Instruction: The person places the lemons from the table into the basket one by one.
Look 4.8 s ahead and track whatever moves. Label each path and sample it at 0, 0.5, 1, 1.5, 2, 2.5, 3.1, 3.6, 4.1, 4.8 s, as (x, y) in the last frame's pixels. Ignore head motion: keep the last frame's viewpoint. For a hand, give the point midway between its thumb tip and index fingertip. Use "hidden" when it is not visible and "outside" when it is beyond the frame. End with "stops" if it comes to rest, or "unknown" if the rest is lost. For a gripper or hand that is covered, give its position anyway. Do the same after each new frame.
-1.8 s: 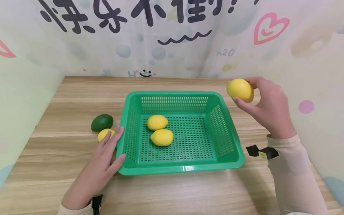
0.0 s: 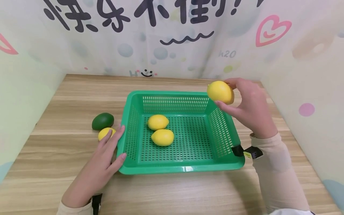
yellow lemon: (220, 93) (216, 93) (211, 93) (202, 96) (194, 101) (186, 106) (178, 112) (176, 114) (174, 117) (169, 122)
right hand: (220, 93) (216, 94) (210, 94) (202, 96) (193, 101) (185, 106) (177, 113) (174, 116) (172, 118) (167, 123)

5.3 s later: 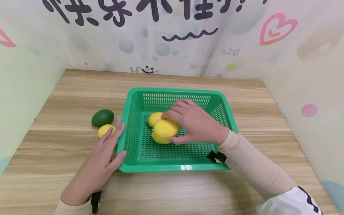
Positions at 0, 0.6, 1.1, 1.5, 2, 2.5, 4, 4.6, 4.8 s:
yellow lemon: (167, 128) (165, 134) (164, 139) (166, 142) (166, 145) (167, 147) (169, 147) stops
yellow lemon: (162, 137) (162, 137) (162, 137) (162, 137) (161, 134) (162, 133) (159, 126) stops
yellow lemon: (157, 120) (157, 120) (157, 120) (157, 120) (157, 120) (158, 119) (157, 113) stops
right hand: (166, 129) (164, 135) (163, 140) (163, 143) (164, 145) (165, 148) (167, 150) stops

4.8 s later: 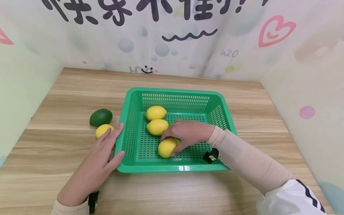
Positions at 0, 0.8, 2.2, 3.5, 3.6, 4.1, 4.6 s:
yellow lemon: (169, 148) (171, 148) (176, 154) stops
right hand: (167, 150) (169, 147) (178, 136) (203, 130) (205, 130) (214, 127) (221, 127)

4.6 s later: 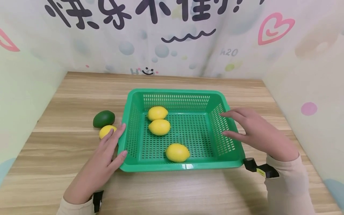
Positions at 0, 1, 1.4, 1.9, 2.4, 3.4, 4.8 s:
right hand: (221, 125) (233, 124) (230, 125) (227, 121) stops

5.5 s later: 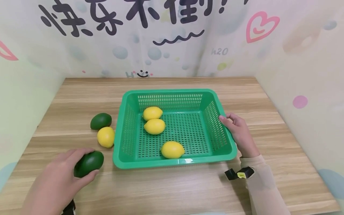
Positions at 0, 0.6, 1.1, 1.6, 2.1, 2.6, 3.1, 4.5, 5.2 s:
dark green lime: (89, 164) (86, 160) (90, 155) (92, 153) (95, 149) (98, 148) (100, 146) (108, 140) (115, 136)
left hand: (95, 163) (93, 161) (97, 155) (97, 152) (100, 148) (103, 148) (105, 146) (113, 141) (120, 136)

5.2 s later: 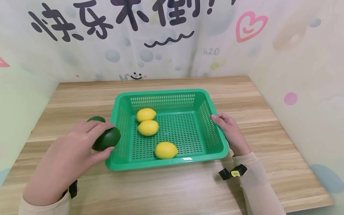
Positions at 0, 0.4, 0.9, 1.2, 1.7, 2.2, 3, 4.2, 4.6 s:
dark green lime: (106, 139) (109, 138) (115, 134) (121, 134) (126, 129) (128, 127) (135, 124) (141, 122) (146, 121)
left hand: (112, 138) (114, 138) (120, 135) (126, 134) (130, 131) (132, 128) (140, 124) (145, 123) (149, 124)

